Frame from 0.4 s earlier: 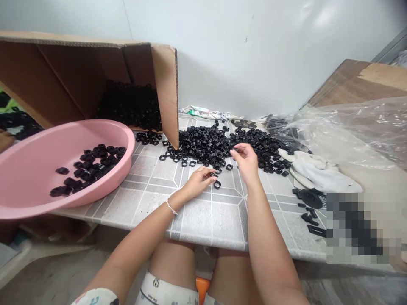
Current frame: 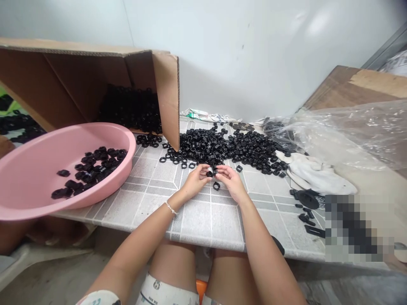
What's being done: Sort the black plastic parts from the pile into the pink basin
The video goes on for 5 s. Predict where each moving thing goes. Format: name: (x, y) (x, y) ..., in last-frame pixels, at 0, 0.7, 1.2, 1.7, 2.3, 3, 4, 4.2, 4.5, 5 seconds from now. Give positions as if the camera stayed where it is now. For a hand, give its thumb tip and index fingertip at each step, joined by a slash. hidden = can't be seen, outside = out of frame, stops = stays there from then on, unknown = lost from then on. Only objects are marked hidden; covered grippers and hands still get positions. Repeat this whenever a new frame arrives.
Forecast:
black plastic ring frame: (209, 174) (211, 173) (215, 172) (216, 173) (210, 170) (215, 172) (215, 178) (209, 164) (108, 148) hidden
left hand: (210, 179)/(211, 169) (214, 177)/(213, 172) (215, 174)/(213, 170) (216, 175)/(213, 171) (212, 170)/(208, 168) (215, 173)/(212, 171) (219, 182)/(217, 177) (209, 168)/(206, 163) (112, 149)/(129, 140) (102, 148)/(117, 141)
right hand: (216, 175)/(217, 169) (214, 174)/(215, 175) (222, 169)/(217, 167) (222, 168)/(216, 169) (224, 167)/(217, 171) (219, 170)/(216, 172) (220, 170)/(217, 178) (228, 167)/(220, 171) (222, 167)/(217, 174) (226, 167)/(220, 175)

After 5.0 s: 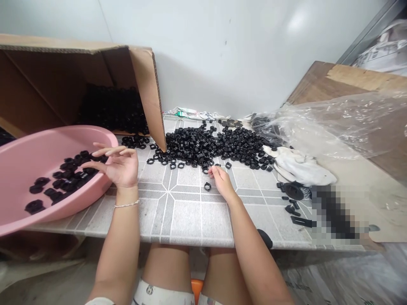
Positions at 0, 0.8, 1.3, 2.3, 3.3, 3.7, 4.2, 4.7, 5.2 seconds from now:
black plastic ring frame: (207, 186) (207, 187) (205, 189) (198, 175) (202, 177) (205, 176) stops
small black plastic insert: hidden hidden (225, 154) (204, 176) (203, 177) hidden hidden hidden hidden
left hand: (75, 156)/(94, 147) (203, 190)/(215, 187) (203, 191)/(214, 185) (199, 180)/(201, 172) (204, 182)/(200, 176) (205, 181)/(201, 174) (207, 182)/(203, 167) (204, 176)/(202, 170) (205, 181)/(201, 168)
right hand: (213, 166)/(208, 174) (228, 170)/(229, 163) (224, 156)/(228, 150) (204, 179)/(204, 175) (204, 179)/(204, 178) (212, 170)/(206, 181) (209, 173)/(205, 180) (207, 176)/(203, 178) (208, 175)/(204, 175)

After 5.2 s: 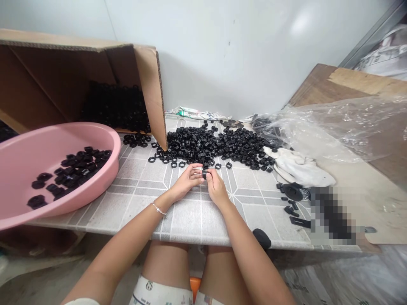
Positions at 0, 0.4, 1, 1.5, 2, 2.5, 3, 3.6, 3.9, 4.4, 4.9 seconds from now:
black plastic ring frame: (205, 174) (202, 176) (202, 174) (203, 178) (150, 143) hidden hidden hidden hidden hidden hidden
black plastic ring frame: hidden hidden hidden (181, 164) (181, 164) (181, 164) (182, 166) (189, 169) (194, 173) (197, 173) (201, 172)
small black plastic insert: hidden hidden hidden hidden hidden hidden (227, 163) (210, 159) (198, 167) (200, 171) hidden
left hand: (206, 180)/(202, 167) (204, 173)/(200, 178) (205, 176)/(200, 177) (206, 182)/(203, 180) (146, 144)/(152, 148) (137, 142)/(140, 140) (183, 171)/(186, 169) (193, 174)/(196, 167) (196, 177)/(197, 166) (199, 176)/(200, 170) (200, 175)/(198, 171)
right hand: (208, 174)/(204, 174) (206, 175)/(202, 174) (205, 175)/(201, 176) (209, 171)/(205, 182) (218, 168)/(205, 178) (215, 169)/(205, 180) (226, 164)/(227, 159) (209, 160)/(210, 158) (199, 174)/(198, 165) (200, 174)/(201, 170) (207, 167)/(206, 177)

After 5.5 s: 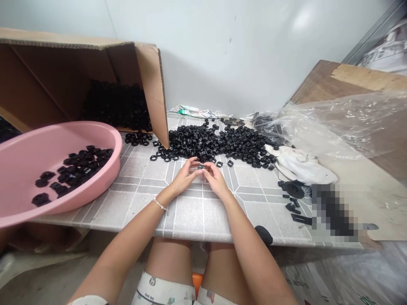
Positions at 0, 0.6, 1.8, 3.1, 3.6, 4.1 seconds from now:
black plastic ring frame: (201, 167) (201, 170) (206, 169) (202, 170) (197, 161) (111, 141)
left hand: (201, 171)/(200, 161) (202, 174)/(202, 167) (201, 172)/(203, 162) (202, 173)/(200, 175) (198, 164)/(197, 165) (112, 142)/(117, 138)
right hand: (202, 170)/(202, 168) (205, 166)/(201, 174) (210, 163)/(206, 173) (204, 168)/(202, 175) (216, 160)/(209, 170) (204, 169)/(203, 174)

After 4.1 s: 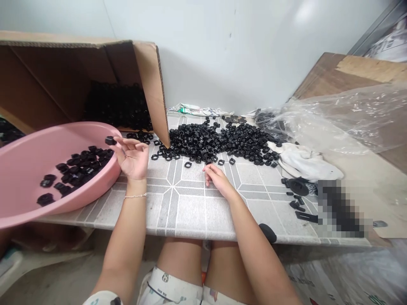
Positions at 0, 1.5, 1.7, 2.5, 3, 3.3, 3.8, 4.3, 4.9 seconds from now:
black plastic ring frame: (188, 164) (196, 171) (199, 168) (198, 170) (199, 173) (203, 173) (198, 171) (201, 171) (202, 170)
small black plastic insert: hidden (223, 149) (206, 162) (201, 169) hidden hidden hidden hidden hidden
left hand: (112, 142)/(117, 137) (198, 175)/(202, 169) (201, 173)/(201, 163) (201, 167)/(197, 168) (200, 169)/(194, 170) (204, 169)/(200, 171) (201, 167)/(198, 170) (205, 172)/(205, 166) (203, 169)/(202, 170)
right hand: (205, 167)/(204, 172) (219, 153)/(218, 149) (208, 160)/(208, 157) (200, 172)/(201, 167) (199, 174)/(200, 171) (205, 166)/(207, 177) (200, 172)/(201, 171) unknown

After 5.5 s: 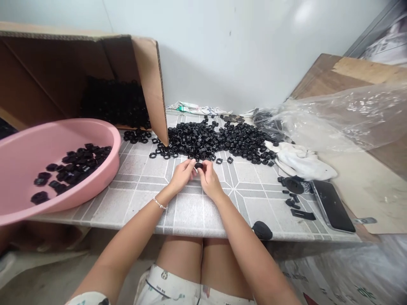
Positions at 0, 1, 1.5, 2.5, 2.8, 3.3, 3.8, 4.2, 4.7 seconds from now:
black plastic ring frame: (199, 166) (202, 165) (202, 170) (120, 142) (105, 145) hidden hidden hidden hidden
left hand: (196, 160)/(196, 169) (205, 171)/(202, 160) (203, 174)/(204, 171) (117, 141)/(126, 133) (103, 146)/(112, 137) (173, 151)/(176, 149) (187, 167)/(192, 160) (187, 167)/(192, 159) (188, 163)/(190, 160)
right hand: (199, 169)/(200, 164) (205, 167)/(202, 171) (207, 164)/(202, 172) (205, 163)/(199, 175) (203, 165)/(199, 176) (200, 168)/(199, 175) (234, 166)/(232, 158) (224, 154)/(222, 145) (216, 150)/(220, 148)

